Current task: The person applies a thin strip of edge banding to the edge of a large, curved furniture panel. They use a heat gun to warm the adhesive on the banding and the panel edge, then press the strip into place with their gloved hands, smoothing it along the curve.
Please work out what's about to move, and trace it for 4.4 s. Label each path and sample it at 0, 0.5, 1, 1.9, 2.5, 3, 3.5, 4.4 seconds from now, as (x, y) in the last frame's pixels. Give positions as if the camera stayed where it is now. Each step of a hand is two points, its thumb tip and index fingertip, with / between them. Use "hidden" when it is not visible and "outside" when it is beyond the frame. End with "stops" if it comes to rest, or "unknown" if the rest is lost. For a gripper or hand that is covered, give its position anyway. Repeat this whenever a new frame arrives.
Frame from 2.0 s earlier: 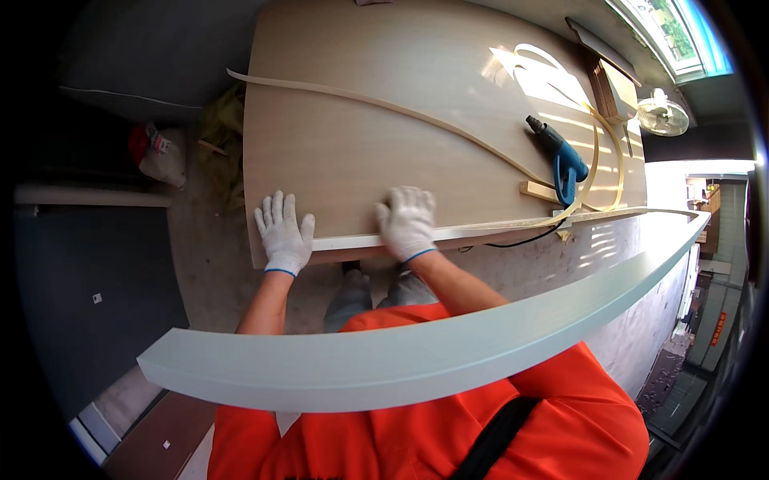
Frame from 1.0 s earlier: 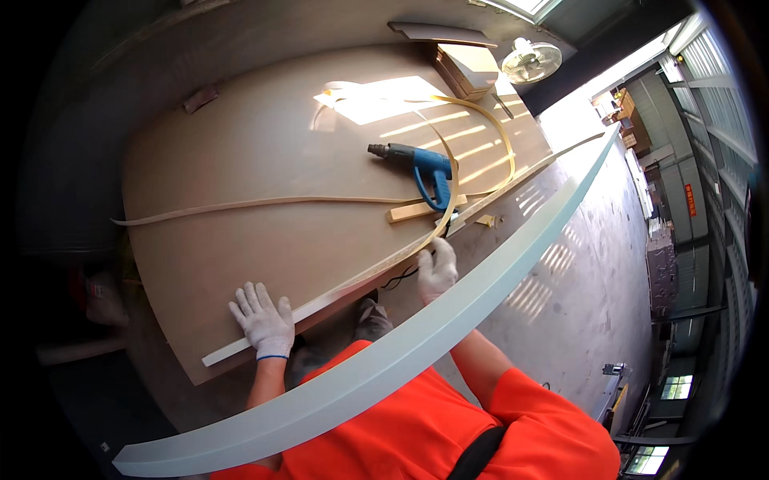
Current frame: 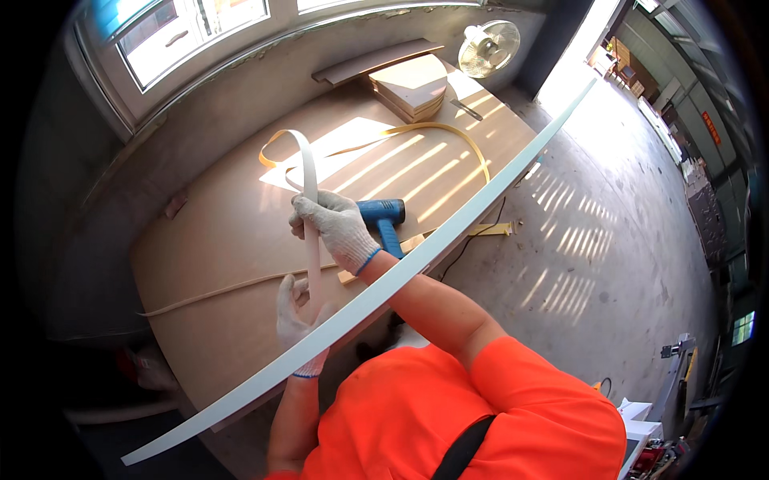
long white and tan edge banding strip: (305, 150) (297, 139) (346, 136) (380, 127) (423, 92) (430, 99) (402, 86) (437, 209)
blue heat gun: (379, 214) (368, 211) (501, 144) (515, 129) stops
left hand: (320, 301)/(298, 281) (294, 290)/(283, 281) (265, 306)/(250, 302) (279, 329)/(278, 333) (276, 325)/(272, 326) (332, 297)/(328, 289) (350, 258)/(340, 239) (189, 342)/(181, 328)
right hand: (301, 198)/(294, 206) (373, 241)/(389, 225) (488, 168)/(507, 168) (473, 127)/(473, 125) (456, 47)/(462, 41) (397, 188)/(390, 203) (374, 160)/(368, 165) (512, 191)/(520, 188)

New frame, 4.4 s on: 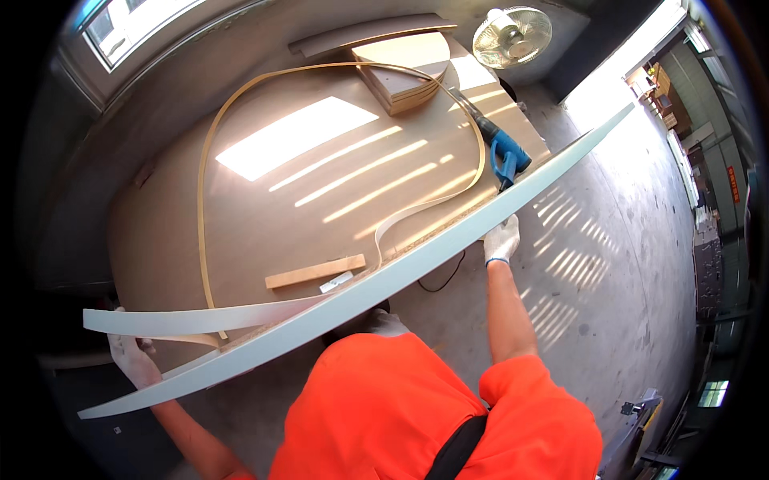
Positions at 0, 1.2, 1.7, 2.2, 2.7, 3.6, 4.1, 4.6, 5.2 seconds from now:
long white and tan edge banding strip: (394, 220) (152, 160) (93, 212) (142, 195) (154, 191) (158, 189) (159, 184) (158, 186) (157, 190)
blue heat gun: (502, 145) (444, 322) (277, 360) (268, 336) (265, 327) (256, 332) stops
left hand: (123, 322)/(120, 308) (129, 328)/(123, 316) (122, 329)/(116, 320) (117, 341)/(117, 326) (116, 345)/(114, 325) (114, 346)/(115, 327) (116, 341)/(113, 323) (116, 342)/(114, 324) (113, 347)/(116, 328)
right hand: (497, 211)/(508, 209) (456, 314)/(461, 304) (326, 350)/(340, 342) (308, 333)/(323, 318) (302, 329)/(313, 314) (291, 335)/(303, 318) stops

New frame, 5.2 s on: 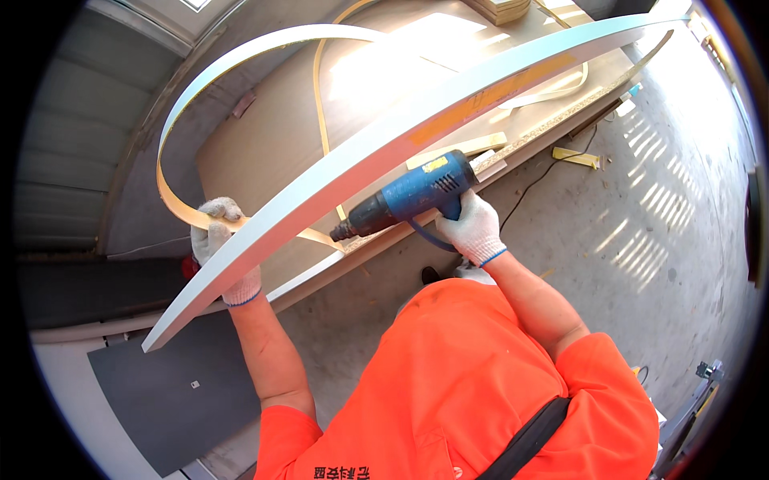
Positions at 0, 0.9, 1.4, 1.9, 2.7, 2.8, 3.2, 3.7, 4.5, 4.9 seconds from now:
blue heat gun: (417, 192) (416, 186) (417, 203) (412, 208) (410, 208) (409, 206) (410, 206) (414, 192) (421, 193) (414, 179)
right hand: (441, 213)/(451, 194) (433, 214)/(444, 195) (439, 222)/(448, 204) (437, 226)/(445, 207) (434, 225)/(445, 211) (434, 225)/(445, 211) (435, 224)/(444, 208) (435, 215)/(447, 196) (442, 216)/(455, 197) (436, 203)/(449, 184)

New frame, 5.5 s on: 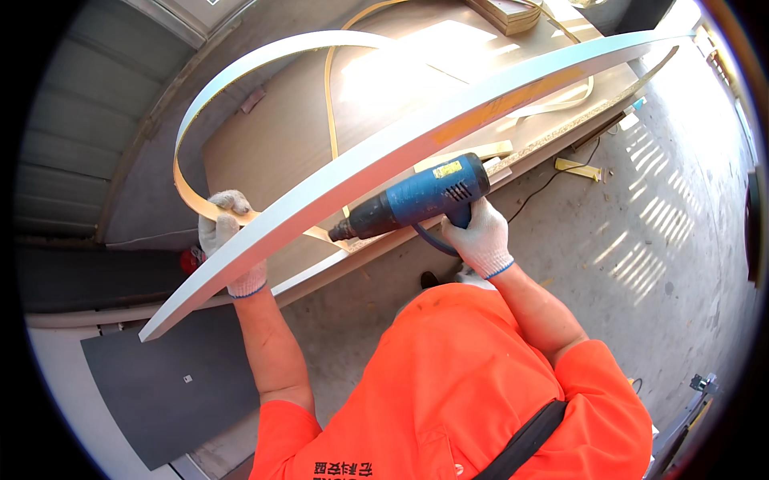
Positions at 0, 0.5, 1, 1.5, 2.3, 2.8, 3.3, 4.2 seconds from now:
blue heat gun: (425, 196) (422, 188) (422, 195) (421, 210) (427, 183) (424, 209) (422, 214) (425, 198)
right hand: (448, 218)/(459, 197) (444, 213)/(454, 189) (445, 217)/(456, 195) (447, 229)/(456, 211) (437, 212)/(451, 195) (446, 231)/(456, 211) (445, 234)/(455, 217) (443, 222)/(457, 201)

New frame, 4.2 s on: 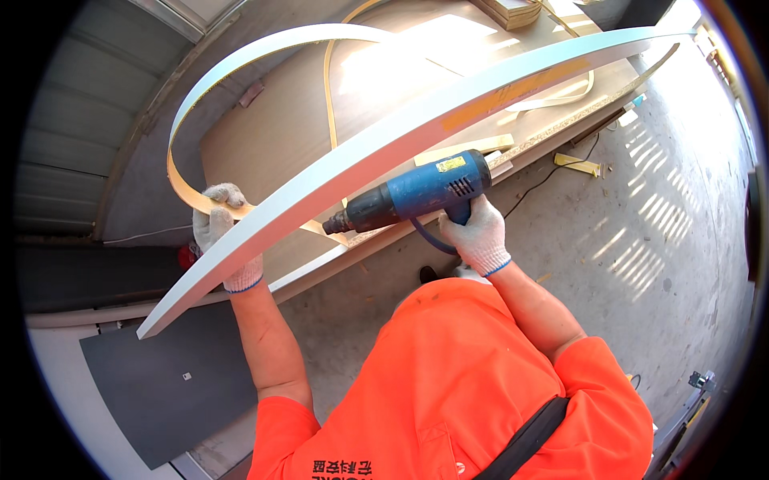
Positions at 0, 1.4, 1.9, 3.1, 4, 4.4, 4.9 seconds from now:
long white and tan edge banding strip: (317, 32) (312, 51) (313, 52) (316, 50) (321, 39) stops
blue heat gun: (425, 191) (429, 210) (425, 213) (425, 225) (423, 230) (429, 214) (428, 203)
right hand: (444, 215)/(458, 195) (451, 232)/(462, 216) (444, 234)/(457, 217) (440, 243)/(452, 227) (432, 252)/(448, 239) (443, 242)/(455, 227) (441, 234)/(450, 217)

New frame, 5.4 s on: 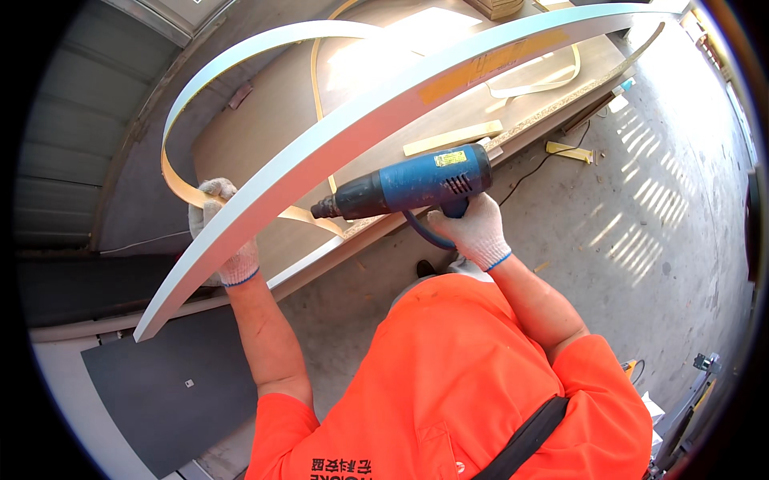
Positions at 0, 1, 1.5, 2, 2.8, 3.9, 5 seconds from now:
long white and tan edge banding strip: (308, 29) (307, 33) (307, 34) (306, 36) (315, 32) (481, 17) (597, 123)
blue heat gun: (421, 182) (423, 173) (422, 200) (424, 195) (547, 160) (526, 43) (526, 43)
left hand: (212, 200)/(216, 184) (213, 199)/(219, 187) (220, 197)/(217, 186) (215, 199)/(217, 185) (217, 200)/(227, 183) (384, 154)/(363, 133) (336, 240)/(336, 238)
right hand: (436, 214)/(445, 197) (434, 211)/(443, 195) (441, 226)/(451, 208) (439, 222)/(448, 206) (556, 193)/(561, 190) (374, 190)/(372, 166) (459, 165)/(457, 163)

